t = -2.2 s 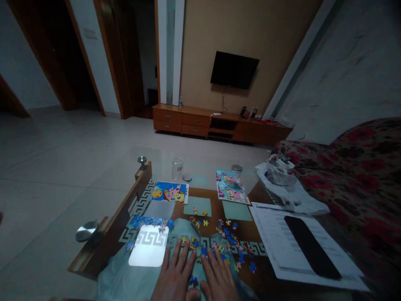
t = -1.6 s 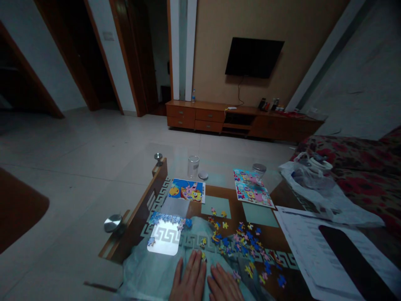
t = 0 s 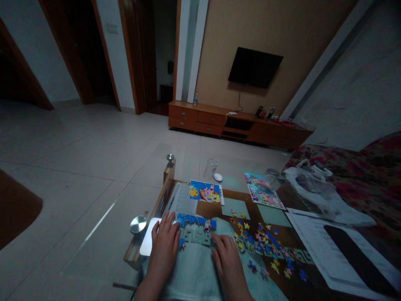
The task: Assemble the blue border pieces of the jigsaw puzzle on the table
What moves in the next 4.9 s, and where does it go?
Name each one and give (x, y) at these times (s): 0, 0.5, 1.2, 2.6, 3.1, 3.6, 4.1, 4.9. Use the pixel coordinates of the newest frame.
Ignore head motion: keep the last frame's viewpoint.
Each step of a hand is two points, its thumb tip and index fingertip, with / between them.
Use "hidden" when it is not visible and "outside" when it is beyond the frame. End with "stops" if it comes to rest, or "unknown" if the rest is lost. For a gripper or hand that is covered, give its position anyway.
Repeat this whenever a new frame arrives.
left hand: (175, 231)/(181, 225) (175, 230)/(179, 223) (171, 231)/(174, 232) (174, 230)/(173, 232) (170, 231)/(172, 233) (168, 233)/(171, 235) (167, 234)/(171, 236) (168, 230)/(173, 230)
right hand: (216, 248)/(210, 235) (212, 237)/(207, 229) (209, 243)/(207, 248) unknown

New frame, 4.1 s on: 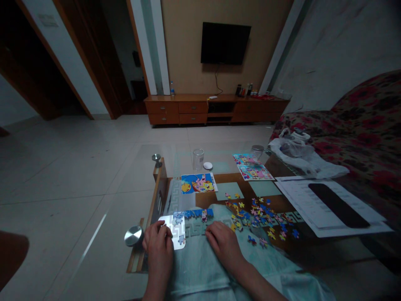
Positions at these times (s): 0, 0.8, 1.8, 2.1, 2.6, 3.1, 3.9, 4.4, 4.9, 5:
left hand: (164, 236)/(170, 237) (164, 232)/(170, 230) stops

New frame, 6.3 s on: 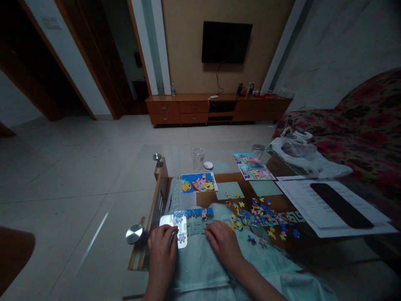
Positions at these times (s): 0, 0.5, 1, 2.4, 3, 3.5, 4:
blue and pink puzzle piece: (182, 237) (182, 237) (175, 238) (179, 228) (178, 229) (178, 225) (177, 224)
right hand: (208, 231)/(207, 236) (209, 231)/(208, 237) (209, 230)/(208, 236) (193, 234)/(187, 232) (184, 230)/(179, 230) (183, 226)/(180, 226) (184, 225)/(180, 225)

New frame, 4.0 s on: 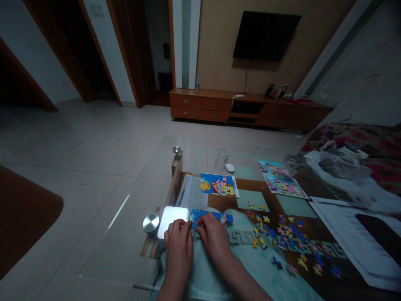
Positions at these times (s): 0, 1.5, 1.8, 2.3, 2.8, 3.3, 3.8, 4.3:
strip of joined blue border pieces: (212, 216) (212, 216) (212, 216) (212, 216) (212, 216) (213, 217) (227, 218) (231, 218)
bunch of loose colorful puzzle pieces: (288, 237) (288, 237) (288, 237) (288, 237) (288, 237) (299, 243) (312, 238) (312, 240)
left hand: (188, 231)/(193, 223) (187, 233)/(193, 224) (188, 233)/(193, 224) (195, 233)/(195, 219) (209, 238)/(205, 218) (210, 238)/(206, 220) (225, 239)/(220, 220) (229, 240)/(224, 221)
right hand: (202, 227)/(198, 227) (203, 246)/(195, 237) (203, 259)/(197, 250) (287, 286)/(267, 268) (260, 262)/(250, 244) (251, 227)/(248, 212) (280, 218)/(275, 208) (267, 227)/(257, 215)

